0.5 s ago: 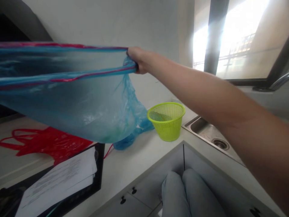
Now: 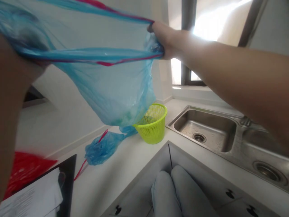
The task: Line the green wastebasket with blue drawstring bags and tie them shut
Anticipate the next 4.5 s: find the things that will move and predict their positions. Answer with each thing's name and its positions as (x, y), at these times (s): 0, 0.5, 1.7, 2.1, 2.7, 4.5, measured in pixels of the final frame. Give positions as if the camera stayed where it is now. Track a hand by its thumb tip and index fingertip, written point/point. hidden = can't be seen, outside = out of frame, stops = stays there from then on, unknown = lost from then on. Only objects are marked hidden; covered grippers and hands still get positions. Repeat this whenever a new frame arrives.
blue drawstring bag: (106, 75) (145, 112) (152, 111) (144, 114) (147, 117) (143, 118)
right hand: (148, 34)/(151, 39) (153, 102)/(152, 101) (164, 101)/(163, 99) (159, 101)/(161, 103) (164, 109)/(162, 107) (168, 112)/(167, 117)

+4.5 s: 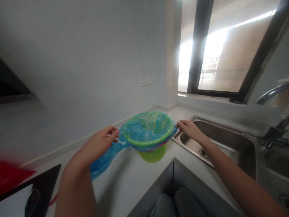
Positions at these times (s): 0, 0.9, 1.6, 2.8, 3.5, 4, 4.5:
blue drawstring bag: (149, 128) (151, 129) (147, 128) (145, 129) (141, 127) (133, 134) (139, 129)
green plastic wastebasket: (151, 145) (152, 146) (148, 146) (149, 147) (144, 151) stops
left hand: (122, 132)/(121, 135) (129, 128)/(126, 130) (125, 128)/(126, 126) (129, 122)/(125, 124) (122, 119)/(121, 121) unknown

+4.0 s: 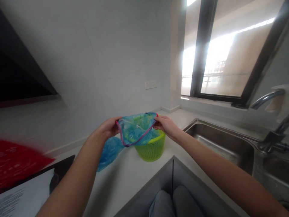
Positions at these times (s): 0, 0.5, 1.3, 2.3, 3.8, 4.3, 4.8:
blue drawstring bag: (137, 130) (143, 127) (140, 124) (141, 125) (141, 123) (141, 129) (144, 132)
right hand: (153, 119)/(155, 123) (166, 111)/(166, 113) (170, 110)/(172, 111) (176, 111)/(178, 112) (179, 100)/(179, 98) (154, 101)/(153, 112) (143, 119)/(142, 125)

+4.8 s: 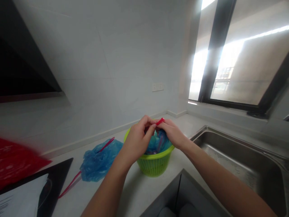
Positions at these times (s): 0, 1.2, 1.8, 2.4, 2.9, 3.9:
blue drawstring bag: (157, 142) (151, 139) (148, 138) (152, 140) (159, 138) (155, 138)
left hand: (156, 125)/(156, 127) (151, 128)/(150, 129) (131, 120)/(127, 117) (136, 120)/(136, 120) (148, 130)/(149, 133) (163, 116)/(157, 113)
right hand: (155, 126)/(155, 133) (156, 127)/(149, 127) (167, 135)/(169, 144) (183, 133)/(180, 141) (180, 136)/(180, 138) (157, 115)/(157, 117)

